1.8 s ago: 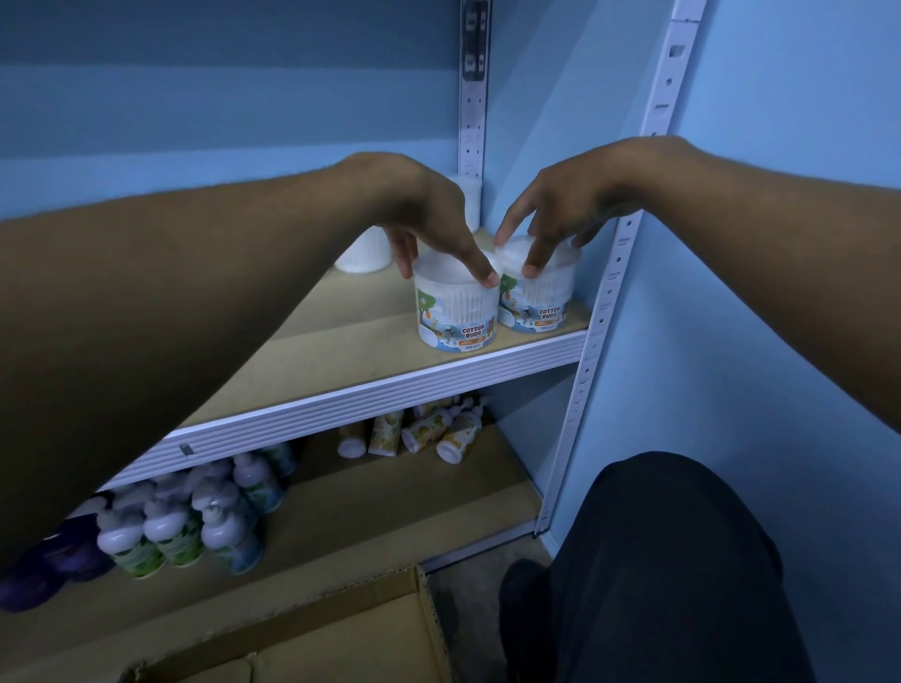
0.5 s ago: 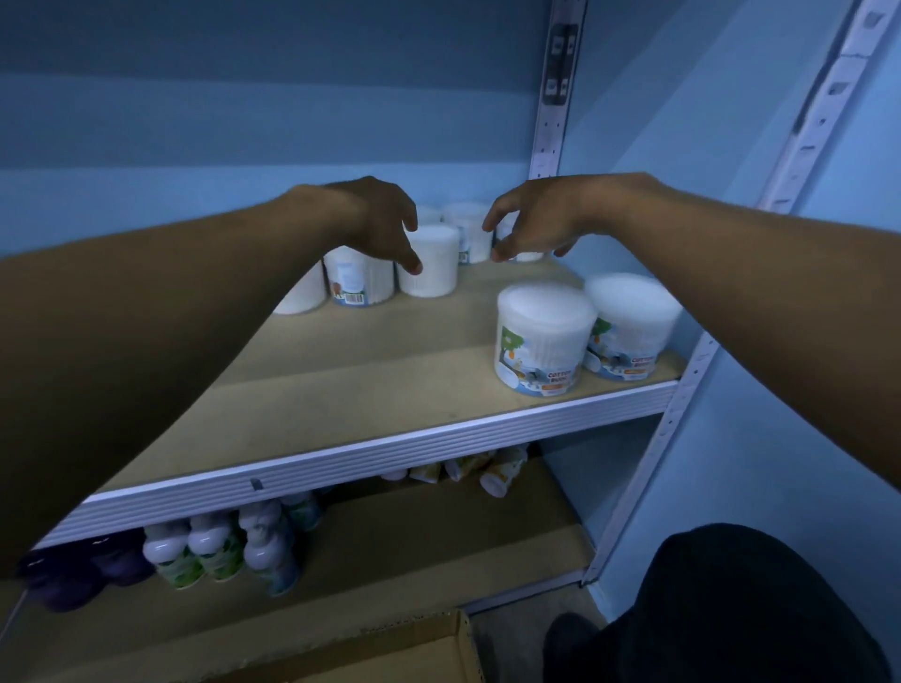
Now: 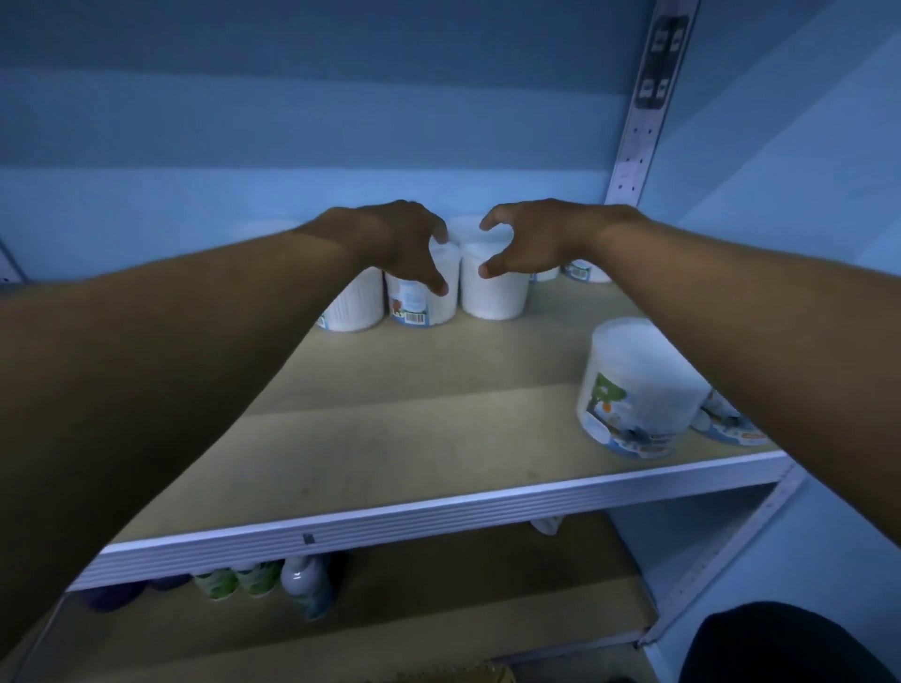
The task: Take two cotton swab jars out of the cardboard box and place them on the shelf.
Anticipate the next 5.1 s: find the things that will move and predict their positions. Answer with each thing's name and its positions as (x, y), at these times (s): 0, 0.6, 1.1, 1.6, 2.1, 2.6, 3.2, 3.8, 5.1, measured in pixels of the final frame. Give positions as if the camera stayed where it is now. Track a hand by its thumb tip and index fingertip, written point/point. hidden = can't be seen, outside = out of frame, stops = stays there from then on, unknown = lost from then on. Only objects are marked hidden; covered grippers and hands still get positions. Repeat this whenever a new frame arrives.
cotton swab jar: (422, 287) (422, 291) (421, 306) (407, 340) (393, 382) (390, 393) (392, 392) (394, 392) (414, 399)
cotton swab jar: (494, 282) (498, 286) (502, 302) (500, 331) (500, 367) (504, 383) (505, 382) (507, 387) (526, 391)
left hand: (450, 286)/(446, 236) (449, 289)/(456, 239) (448, 306)/(457, 253) (444, 342)/(448, 279) (441, 385)/(441, 309) (439, 403)/(429, 304) (429, 401)/(413, 321) (410, 404)/(429, 317) (458, 409)/(426, 357)
right hand: (478, 268)/(482, 221) (469, 279)/(460, 237) (473, 293)/(464, 252) (467, 324)/(456, 274) (469, 369)/(448, 308) (465, 383)/(452, 302) (491, 381)/(468, 327) (454, 395)/(507, 339) (520, 399)/(475, 320)

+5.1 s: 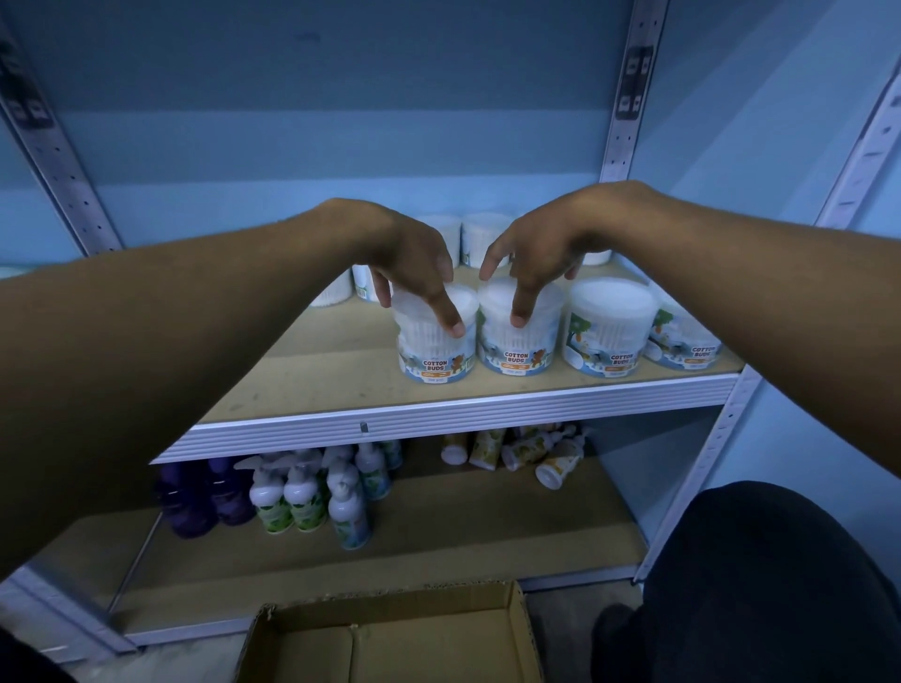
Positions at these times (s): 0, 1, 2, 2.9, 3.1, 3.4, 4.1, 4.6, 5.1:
cotton swab jar: (518, 327) (527, 338) (523, 335) (493, 348) stops
cotton swab jar: (332, 289) (332, 289) (332, 289) (332, 289) (319, 273) (323, 275) (320, 283) (299, 307) (280, 333)
cotton swab jar: (366, 284) (366, 284) (366, 284) (366, 284) (363, 266) (366, 266) (366, 274) (348, 298) (328, 327)
left hand: (467, 330)/(445, 306) (478, 332)/(438, 310) (480, 328)/(441, 293) (331, 280)/(330, 237) (323, 278)/(320, 234) (331, 271)/(319, 232) (335, 272)/(324, 240) (314, 294)/(302, 255) (277, 326)/(278, 281)
right hand: (511, 325)/(481, 278) (530, 334)/(486, 291) (522, 334)/(484, 286) (390, 275)/(398, 245) (374, 267)/(382, 233) (348, 257)/(353, 224) (348, 267)/(343, 239) (326, 292)/(335, 255) (306, 304)/(324, 291)

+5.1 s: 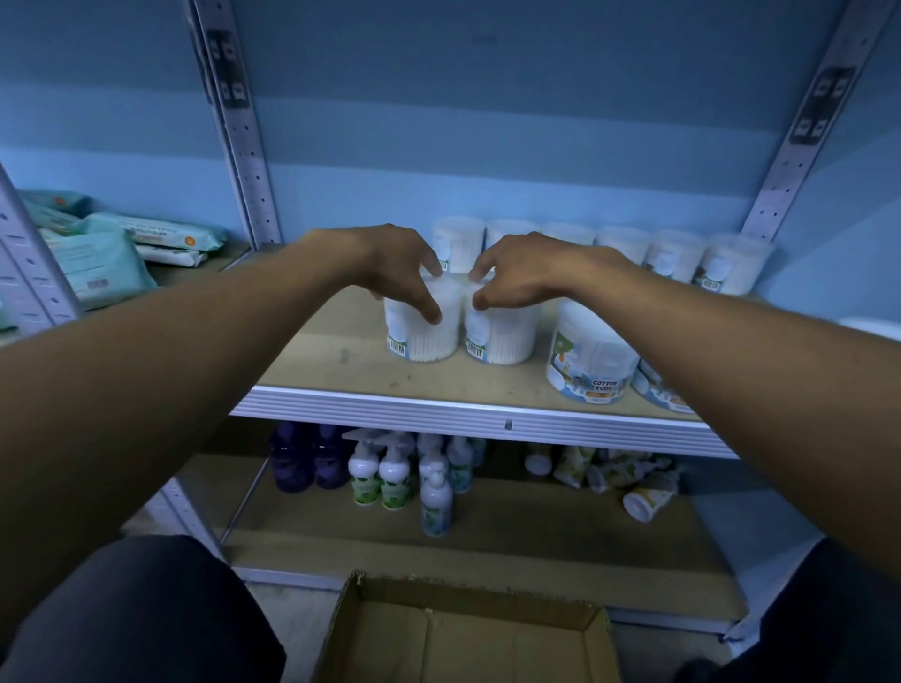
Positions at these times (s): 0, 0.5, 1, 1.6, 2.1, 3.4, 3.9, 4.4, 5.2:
cotton swab jar: (424, 320) (416, 336) stops
cotton swab jar: (501, 323) (500, 342) (501, 341) (508, 344) (508, 346) (509, 344) (508, 346) (510, 344) (522, 356)
left hand: (442, 314)/(438, 270) (433, 327)/(431, 284) (435, 318)/(436, 264) (458, 314)/(423, 293) (458, 320)/(442, 273) (450, 326)/(435, 303) (453, 327)/(432, 305) (453, 326)/(432, 302) (524, 278)/(512, 246)
right hand: (473, 297)/(483, 286) (475, 322)/(464, 290) (463, 317)/(489, 286) (489, 334)/(471, 294) (475, 334)/(486, 297) (490, 332)/(478, 300) (498, 335)/(473, 301) (497, 336)/(475, 301) (617, 288)/(610, 277)

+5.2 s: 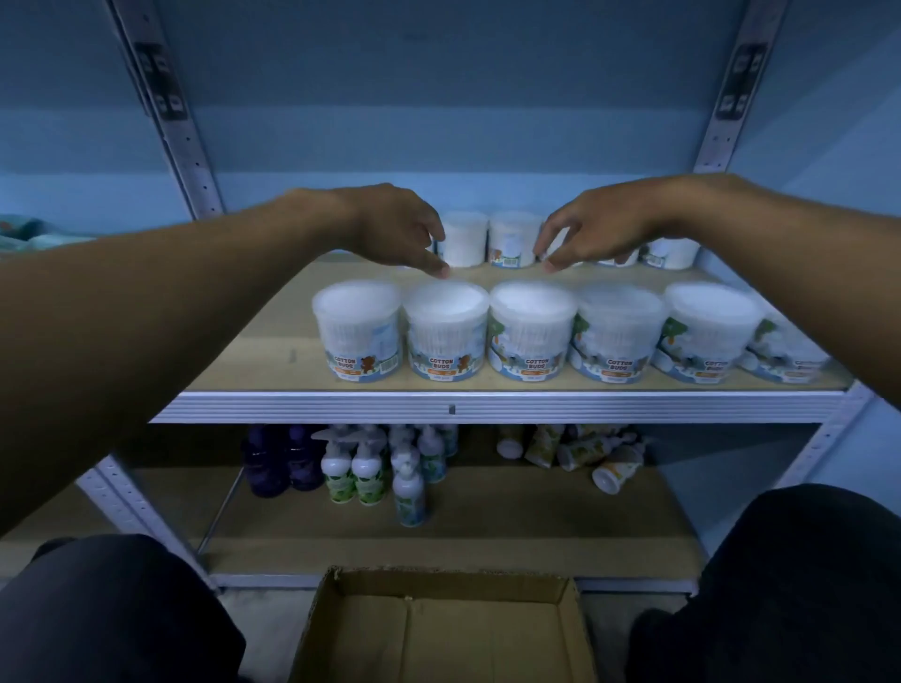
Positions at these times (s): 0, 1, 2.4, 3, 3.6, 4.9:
cotton swab jar: (617, 255) (617, 255) (619, 251) (626, 269) stops
cotton swab jar: (672, 251) (672, 251) (682, 254) (693, 270) (700, 269) (700, 271)
left hand: (451, 267)/(443, 238) (624, 247)/(620, 216) (643, 249)/(639, 215) (652, 270)/(640, 237) (652, 261)/(656, 215) (649, 262)/(655, 232)
right hand: (542, 270)/(538, 260) (696, 247)/(691, 228) (669, 238)/(668, 213) (680, 258)/(673, 231) (685, 234)/(696, 216) (682, 243)/(687, 228)

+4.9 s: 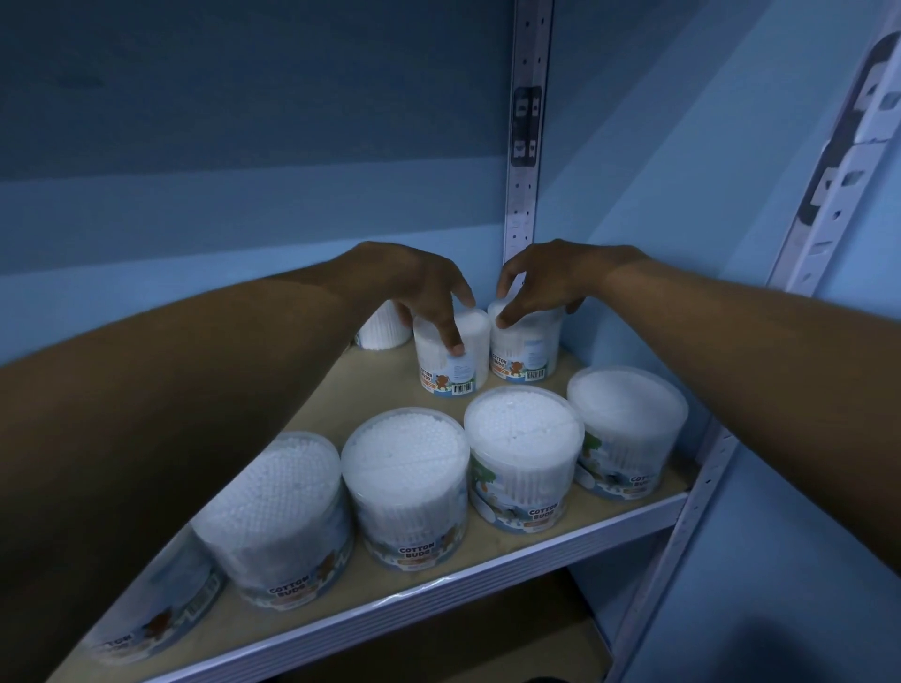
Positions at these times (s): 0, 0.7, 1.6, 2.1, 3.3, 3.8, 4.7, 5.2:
cotton swab jar: (452, 353) (452, 353) (455, 354) (454, 358) (474, 372) (477, 372) stops
cotton swab jar: (525, 344) (525, 341) (528, 344) (529, 347) (568, 362) (575, 363) (579, 363) (560, 344)
left hand: (462, 351)/(470, 303) (496, 335)/(457, 290) (497, 336)/(458, 298) (493, 339)/(454, 313) (517, 355)/(479, 329) (523, 360)/(480, 333) (501, 344)/(470, 324) (414, 348)/(394, 310)
right hand: (496, 321)/(501, 297) (497, 309)/(507, 295) (506, 320)/(498, 293) (497, 324)/(493, 307) (529, 355)/(522, 330) (536, 361)/(527, 335) (519, 346)/(518, 320) (442, 340)/(444, 313)

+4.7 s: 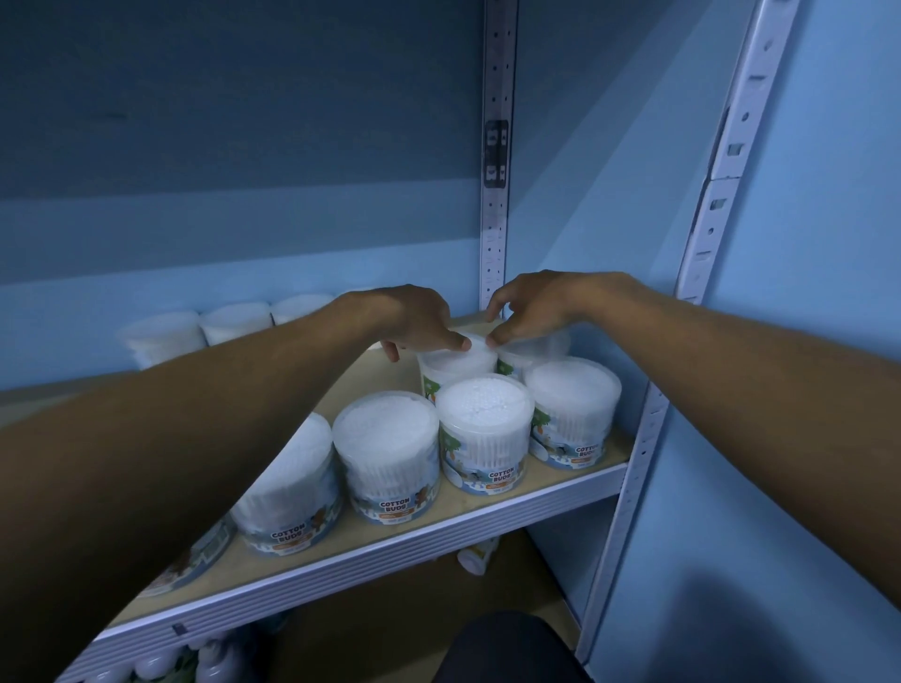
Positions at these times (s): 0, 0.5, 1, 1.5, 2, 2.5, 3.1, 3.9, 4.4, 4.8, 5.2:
cotton swab jar: (532, 352) (516, 336) (516, 336) (516, 336) (516, 336) (516, 336) (516, 336) hidden hidden hidden hidden
cotton swab jar: (303, 308) (303, 308) (303, 308) (284, 327) (284, 329) (282, 340) (257, 374) (248, 378) stops
cotton swab jar: (374, 331) (374, 331) (374, 331) (360, 318) (362, 321) (365, 335) (361, 363) (361, 367) stops
left hand: (470, 339)/(445, 324) (396, 343)/(379, 312) (327, 337)/(326, 291) (322, 337)/(317, 289) (316, 323)/(319, 291) (319, 333)/(322, 303) (311, 366)/(312, 330) (302, 368)/(304, 334) (310, 361)/(291, 318) (285, 370)/(290, 335) (299, 372)/(282, 349)
right hand: (485, 341)/(487, 321) (420, 336)/(423, 314) (363, 335)/(367, 302) (338, 321)/(341, 281) (346, 315)/(336, 287) (343, 323)/(338, 299) (341, 355)/(328, 325) (334, 358)/(350, 325) (342, 358)/(332, 321) (327, 365)/(360, 340) (356, 362)/(347, 337)

